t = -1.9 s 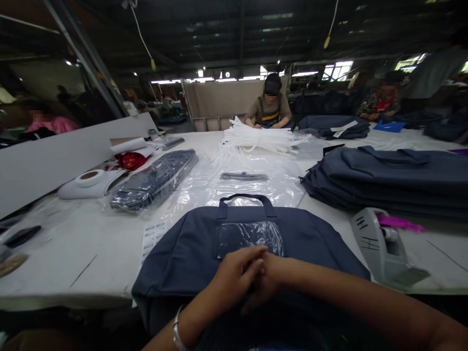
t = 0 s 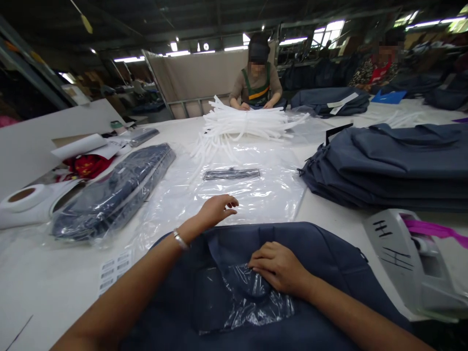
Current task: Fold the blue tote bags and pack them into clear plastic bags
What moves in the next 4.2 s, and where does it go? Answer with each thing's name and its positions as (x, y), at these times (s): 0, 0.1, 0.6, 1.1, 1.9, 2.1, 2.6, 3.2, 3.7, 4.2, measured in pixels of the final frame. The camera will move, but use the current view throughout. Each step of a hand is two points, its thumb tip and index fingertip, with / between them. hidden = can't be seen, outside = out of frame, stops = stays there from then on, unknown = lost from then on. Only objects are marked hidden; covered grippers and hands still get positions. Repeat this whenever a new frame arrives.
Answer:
blue tote bag: (252, 292) (253, 290) (246, 284) stops
left hand: (236, 213)/(237, 209) (238, 217)/(237, 209) (239, 202)/(235, 208) (236, 190)/(235, 192) (163, 202)/(166, 197) (172, 219)/(176, 216) (185, 213)/(179, 211) (201, 212)/(202, 210) (200, 193)/(202, 197) (205, 205)/(204, 191)
right hand: (255, 271)/(249, 270) (255, 271)/(248, 270) (257, 208)/(252, 205) (262, 191)/(257, 192) (322, 190)/(313, 184) (327, 208)/(318, 204) (250, 215)/(243, 196) (234, 205)/(232, 208) (221, 213)/(219, 214) (246, 201)/(237, 180)

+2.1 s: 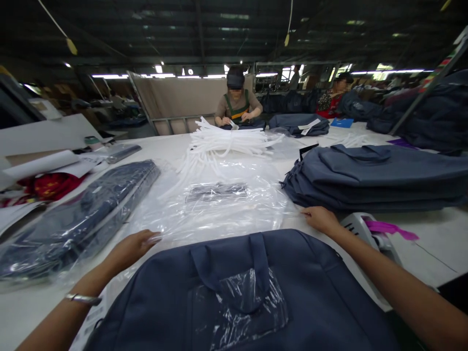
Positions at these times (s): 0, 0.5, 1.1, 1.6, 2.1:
left hand: (158, 240)/(161, 236) (172, 231)/(165, 229) (191, 228)/(191, 227) (188, 209)/(190, 213) (194, 221)/(193, 206)
right hand: (307, 215)/(299, 213) (239, 228)/(232, 209) (224, 218)/(222, 222) (211, 228)/(209, 230) (234, 214)/(225, 194)

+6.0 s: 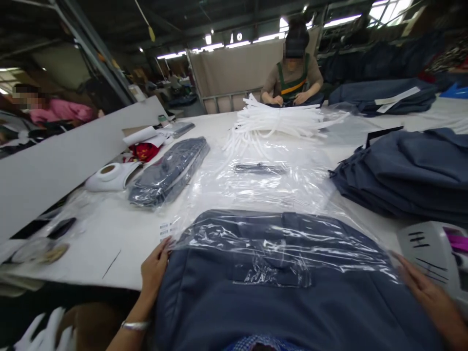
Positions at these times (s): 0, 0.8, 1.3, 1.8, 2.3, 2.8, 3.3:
blue tote bag: (278, 283) (278, 283) (266, 296) (265, 298) (268, 299) (269, 294) (270, 290)
clear plastic bag: (267, 216) (264, 217) (261, 218) (265, 225) (267, 229) (268, 225) (265, 222)

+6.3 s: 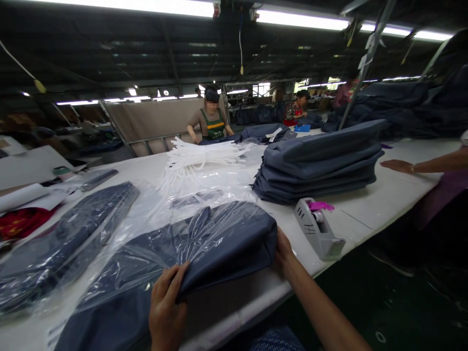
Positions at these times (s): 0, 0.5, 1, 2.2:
blue tote bag: (179, 268) (183, 261) (192, 262) (202, 254)
clear plastic bag: (183, 239) (187, 234) (197, 241) (202, 245)
left hand: (174, 293)/(184, 262) (174, 295)/(185, 263) (191, 294)/(200, 256) (95, 285)/(104, 281)

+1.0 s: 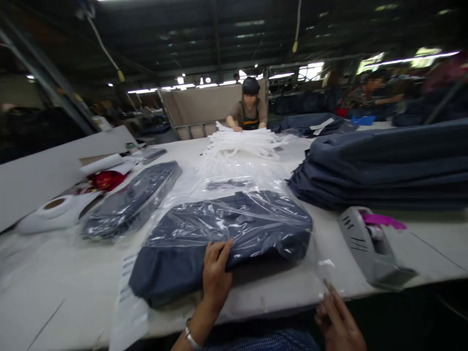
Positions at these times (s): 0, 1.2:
blue tote bag: (223, 242) (232, 238)
left hand: (219, 269)/(231, 239) (149, 239)/(154, 237)
right hand: (313, 299)/(309, 287) (199, 265)/(195, 266)

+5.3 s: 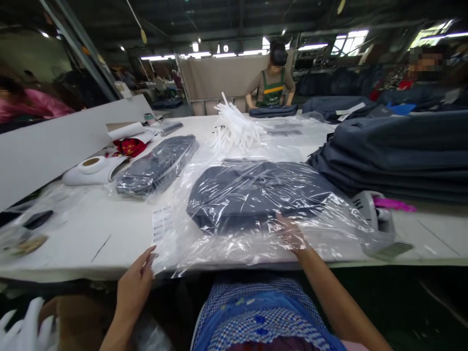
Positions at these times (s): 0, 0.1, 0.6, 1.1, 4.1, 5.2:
clear plastic bag: (260, 214) (259, 214) (256, 213) (259, 207) (270, 211) (257, 208)
white foam strip: hidden hidden hidden hidden outside (358, 294)
left hand: (152, 261)/(154, 249) (151, 264)/(151, 251) (184, 250)/(188, 233) (191, 222)/(191, 216) outside (260, 214)/(265, 212)

